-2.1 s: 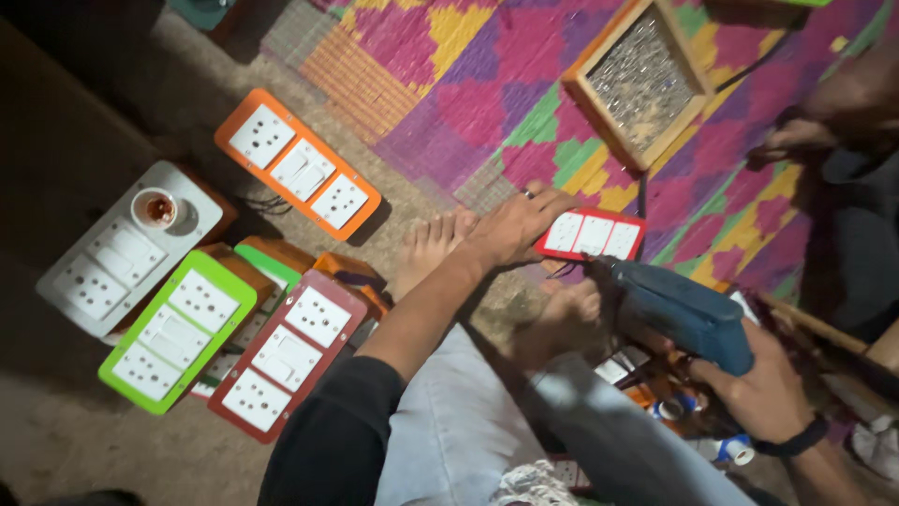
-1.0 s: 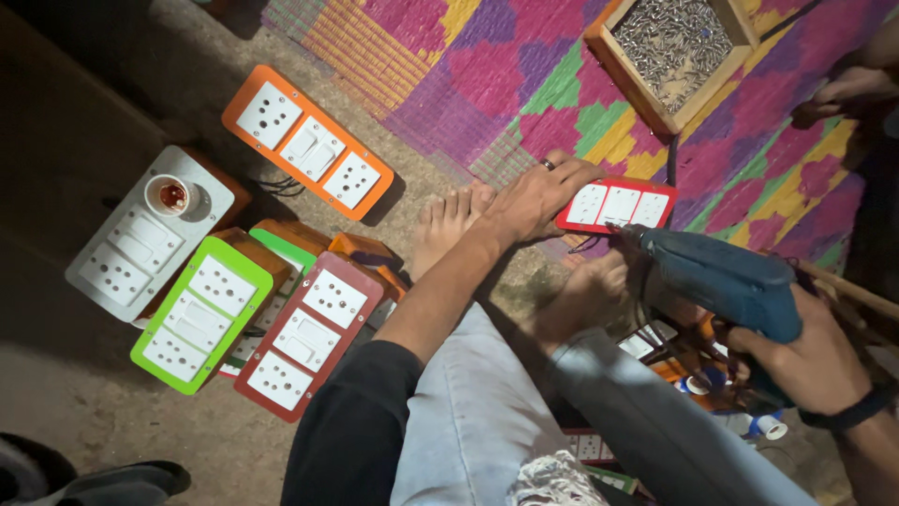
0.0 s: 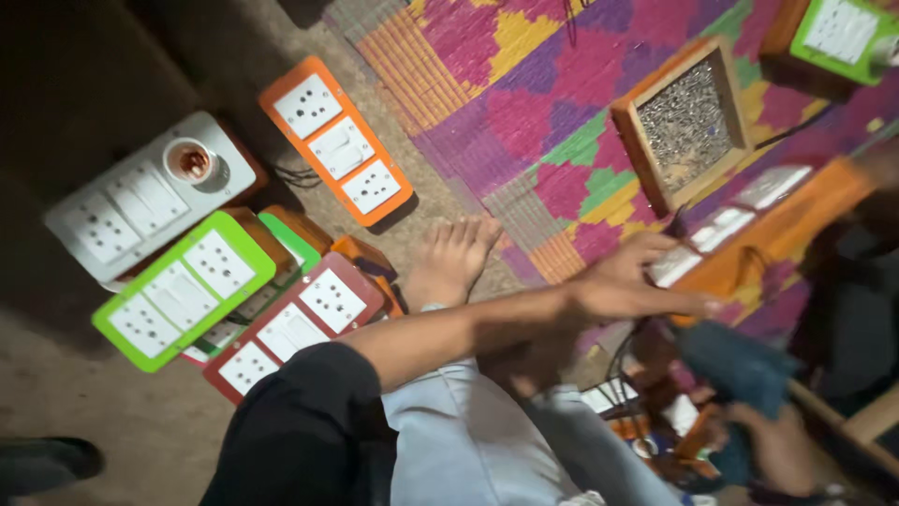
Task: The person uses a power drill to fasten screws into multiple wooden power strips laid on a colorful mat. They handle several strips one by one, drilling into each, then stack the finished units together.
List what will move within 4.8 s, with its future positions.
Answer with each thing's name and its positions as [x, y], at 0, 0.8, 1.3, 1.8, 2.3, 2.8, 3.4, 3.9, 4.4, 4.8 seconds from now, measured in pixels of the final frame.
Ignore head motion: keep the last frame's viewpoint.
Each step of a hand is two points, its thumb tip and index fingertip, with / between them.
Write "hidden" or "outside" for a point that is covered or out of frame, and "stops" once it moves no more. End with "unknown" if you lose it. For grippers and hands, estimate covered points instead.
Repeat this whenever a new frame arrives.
blue power drill: [737, 368] [731, 400] [814, 333] [679, 336] [675, 322] [681, 302] [705, 287] [724, 276] [719, 325] [714, 365]
red power strip: [759, 236] outside [612, 248] [607, 262] [606, 260] [600, 259] [590, 272] [142, 193] [104, 45] [104, 45]
orange power strip: hidden hidden hidden hidden hidden outside outside outside outside [599, 244]
left hand: [710, 312]/[701, 285] [813, 353]/[822, 218] [579, 268]/[590, 215] [563, 286]/[580, 229] [560, 282]/[580, 230] [553, 277]/[574, 208] [522, 303]/[510, 228] [141, 238]/[66, 116] [518, 5]/outside [522, 257]/[563, 204]
right hand: [712, 408]/[708, 400] [720, 411]/[713, 401] [713, 425]/[712, 411] [681, 395]/[683, 364] [668, 377]/[677, 344] [674, 347]/[697, 294] [683, 312]/[680, 301] [529, 299]/[527, 285] unknown

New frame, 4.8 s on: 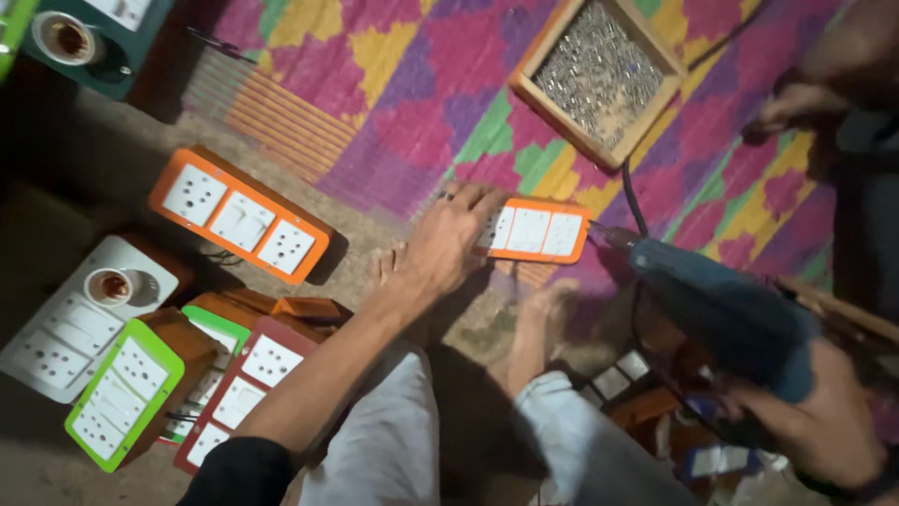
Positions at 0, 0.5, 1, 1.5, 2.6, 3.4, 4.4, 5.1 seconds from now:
blue power drill: [723, 312] [684, 290] [697, 281] [702, 284] [684, 273] [673, 330] [613, 335] [609, 325]
left hand: [482, 257]/[501, 192] [501, 260]/[523, 200] [500, 258]/[522, 200] [497, 259]/[523, 200] [496, 258]/[520, 201] [496, 263]/[519, 199] [498, 252]/[504, 194] [505, 249]/[511, 192]
right hand: [732, 383]/[734, 354] [690, 350]/[692, 316] [697, 345]/[707, 304] [702, 344]/[704, 312] [663, 337]/[641, 293] [677, 387]/[673, 334] [628, 391]/[624, 302] [623, 380]/[612, 291]

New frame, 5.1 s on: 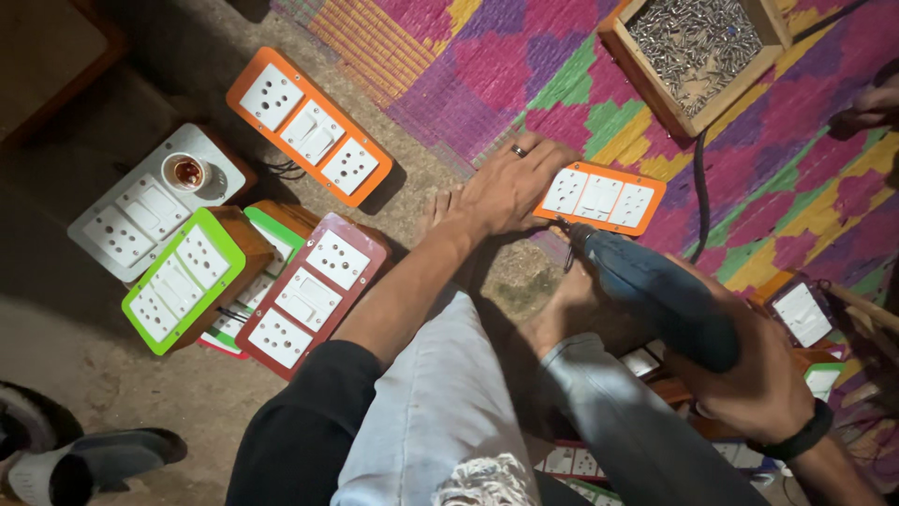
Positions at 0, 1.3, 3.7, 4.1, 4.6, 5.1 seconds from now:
blue power drill: [660, 298] [683, 219] [751, 202] [807, 307] [745, 308] [734, 297]
orange power strip: [600, 197] [593, 193] [100, 158] stops
dark green power strip with bulb holder: outside outside outside [510, 50] [592, 211] [589, 212]
left hand: [555, 215]/[574, 155] [557, 205]/[570, 151] outside [469, 130]/[469, 11] [582, 208]/[596, 190] [586, 210]/[602, 193]
right hand: [666, 354]/[669, 264] [696, 276]/[703, 208] [733, 246]/[767, 181] [770, 364]/[825, 278] [728, 379]/[761, 278] [716, 366]/[750, 268]

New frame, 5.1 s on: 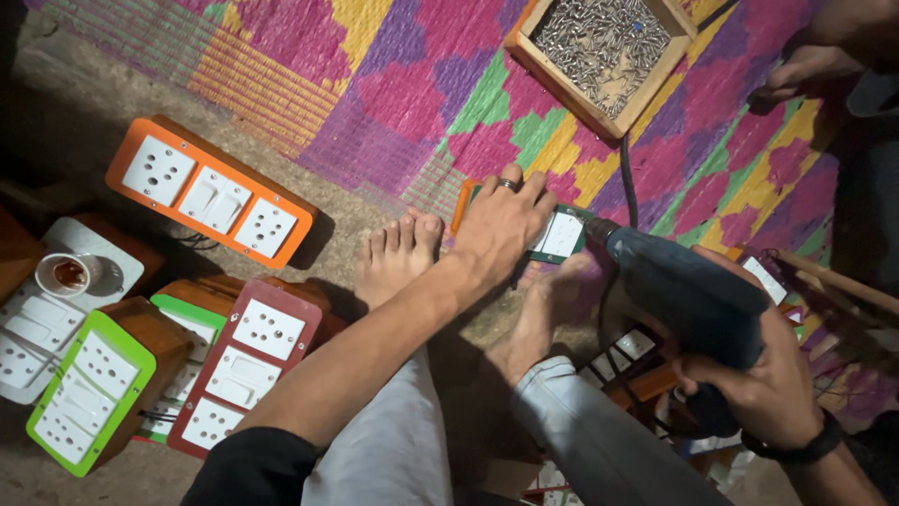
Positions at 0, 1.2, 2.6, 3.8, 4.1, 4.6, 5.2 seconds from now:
blue power drill: [688, 295] [685, 306] [631, 316] [609, 327] [569, 328] [595, 292] [612, 276]
dark green power strip with bulb holder: [531, 228] [535, 223] [529, 216] [550, 221] [547, 217] [540, 214] [538, 214]
left hand: [530, 224]/[543, 203] [513, 226]/[551, 183] [488, 205]/[523, 168] [504, 260]/[514, 184] [498, 251]/[504, 183] stops
right hand: [682, 370]/[698, 263] [689, 384]/[676, 283] [631, 363]/[632, 281] [616, 394]/[614, 292] [574, 380]/[561, 280] [608, 359]/[595, 253] [598, 341]/[618, 226]

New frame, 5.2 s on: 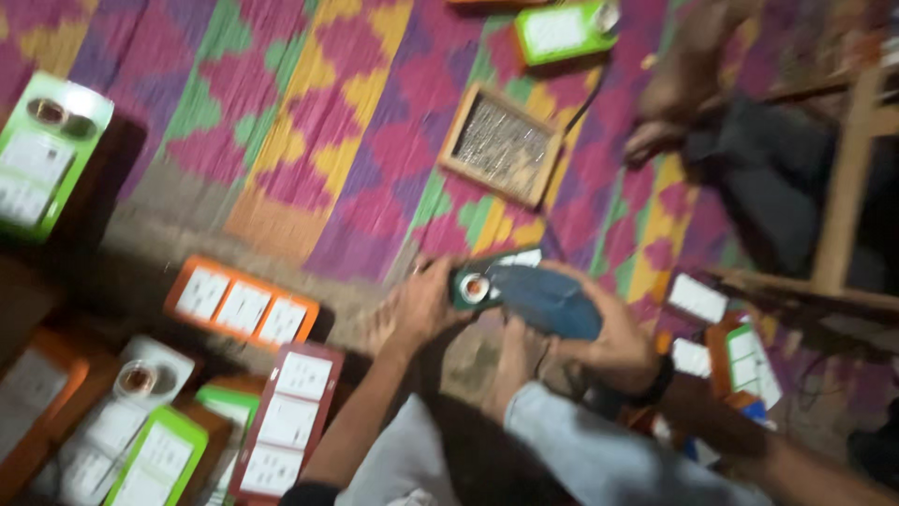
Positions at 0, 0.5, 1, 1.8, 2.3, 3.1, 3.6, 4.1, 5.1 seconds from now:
blue power drill: [548, 301] [551, 303] [543, 299] hidden hidden [660, 282] [611, 274] [617, 275] [623, 271]
dark green power strip with bulb holder: [497, 277] [498, 277] [498, 276] [443, 263] [214, 286] stops
lime green power strip with bulb holder: [42, 155] [42, 155] [42, 155] [42, 155] [42, 155] [480, 273] stops
left hand: [472, 314]/[461, 258] [472, 314]/[460, 261] [470, 314]/[459, 260] [436, 311]/[391, 259] [159, 246]/[83, 184] [483, 273]/[497, 253] stops
right hand: [551, 352]/[543, 265] [558, 350]/[549, 272] [567, 342]/[539, 262] unknown

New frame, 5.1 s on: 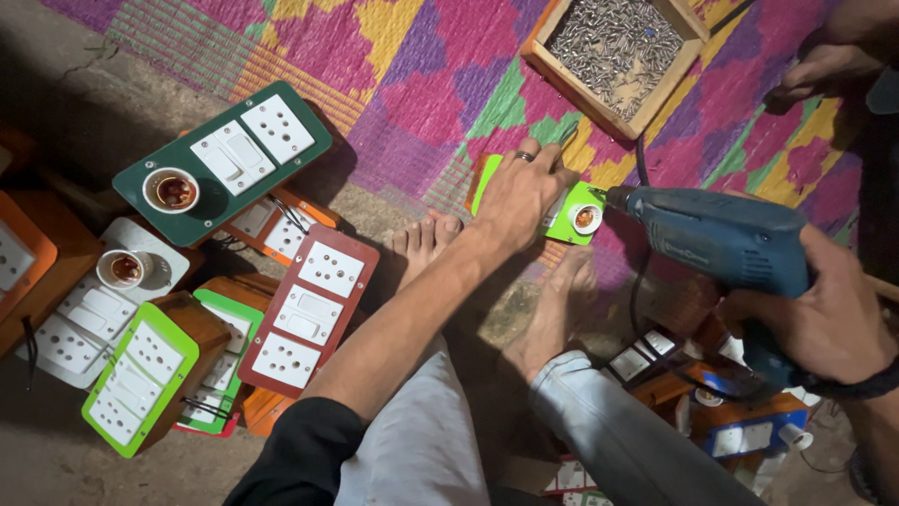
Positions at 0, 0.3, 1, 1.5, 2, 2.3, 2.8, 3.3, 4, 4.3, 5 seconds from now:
blue power drill: [723, 239] [712, 239] [738, 243] [688, 323] [695, 314] [707, 306] [696, 302] [706, 331] [683, 333] stops
lime green power strip with bulb holder: [539, 201] [539, 201] [539, 202] [533, 203] [598, 285] [630, 297] [612, 300] [531, 220] stops
left hand: [545, 201]/[574, 181] [546, 201]/[572, 180] [532, 219]/[567, 176] [523, 238]/[560, 176] [564, 327]/[610, 232] [604, 345]/[648, 243] [579, 347]/[624, 241] [527, 259]/[551, 192] stops
right hand: [731, 309]/[736, 233] [714, 305]/[707, 209] [745, 311]/[737, 247] [695, 383]/[706, 288] [687, 358]/[703, 283] [693, 356]/[701, 283] [687, 349]/[700, 282] [688, 391]/[686, 303] [693, 400]/[695, 304] [685, 387]/[690, 293] [689, 393]/[695, 304]

